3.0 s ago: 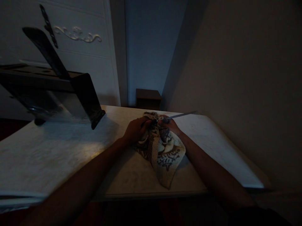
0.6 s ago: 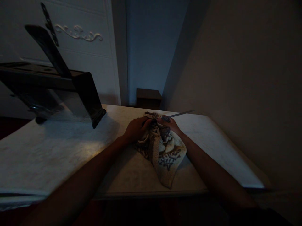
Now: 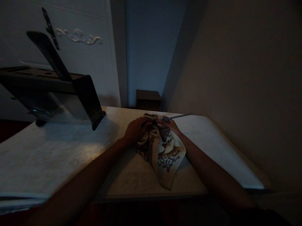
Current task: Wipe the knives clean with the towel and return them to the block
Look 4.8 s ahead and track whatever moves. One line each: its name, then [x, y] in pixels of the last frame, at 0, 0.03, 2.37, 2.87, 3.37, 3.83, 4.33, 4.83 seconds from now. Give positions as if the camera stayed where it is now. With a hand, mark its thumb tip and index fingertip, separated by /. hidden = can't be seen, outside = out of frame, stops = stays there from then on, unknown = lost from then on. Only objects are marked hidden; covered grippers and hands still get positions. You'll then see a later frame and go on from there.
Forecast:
slender black-handled knife: [170, 119] [170, 118] [175, 117] [173, 102] [178, 103] [179, 106] [178, 107] [176, 107]
patterned beige towel: [162, 148] [162, 149] [156, 152] [160, 156] [163, 157] stops
left hand: [151, 123]/[151, 122] [150, 123]/[151, 121] [151, 121]/[147, 119] [155, 119]/[151, 116] [149, 114]/[154, 115] [158, 121]/[156, 118] [161, 128]/[158, 120] [158, 128]/[156, 130]
right hand: [157, 121]/[160, 121] [157, 122]/[160, 121] [159, 119]/[157, 116] [153, 122]/[152, 118] [152, 122]/[151, 123] [167, 112]/[167, 117] [166, 113]/[164, 117] [166, 113]/[164, 117]

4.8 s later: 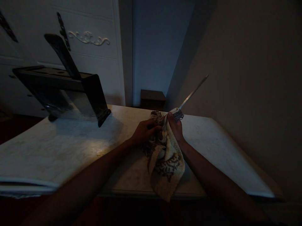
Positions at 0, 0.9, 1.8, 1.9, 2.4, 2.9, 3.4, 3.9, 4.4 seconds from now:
slender black-handled knife: [180, 107] [176, 108] [174, 109] [174, 109] [175, 108] [175, 108] [173, 111] [174, 109] [175, 111]
left hand: [161, 127]/[159, 130] [158, 120]/[156, 126] [159, 126]/[155, 126] [159, 127]/[155, 126] [159, 127]/[156, 126] [159, 127]/[157, 125] [160, 125]/[156, 126] [160, 128]/[157, 122] [157, 126]/[158, 118]
right hand: [170, 113]/[167, 117] [166, 114]/[163, 116] [166, 114]/[163, 116] [166, 114]/[163, 117] [165, 114]/[162, 117] [164, 115]/[162, 117] [165, 114]/[162, 117] [161, 117]/[161, 119] [163, 115]/[161, 117]

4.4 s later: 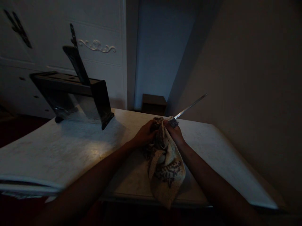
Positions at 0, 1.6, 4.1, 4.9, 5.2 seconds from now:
slender black-handled knife: [176, 117] [166, 123] outside [21, 9] [29, 15]
patterned beige towel: [166, 162] [160, 161] [155, 144] stops
left hand: [159, 131]/[160, 123] [145, 118]/[146, 117] outside outside outside

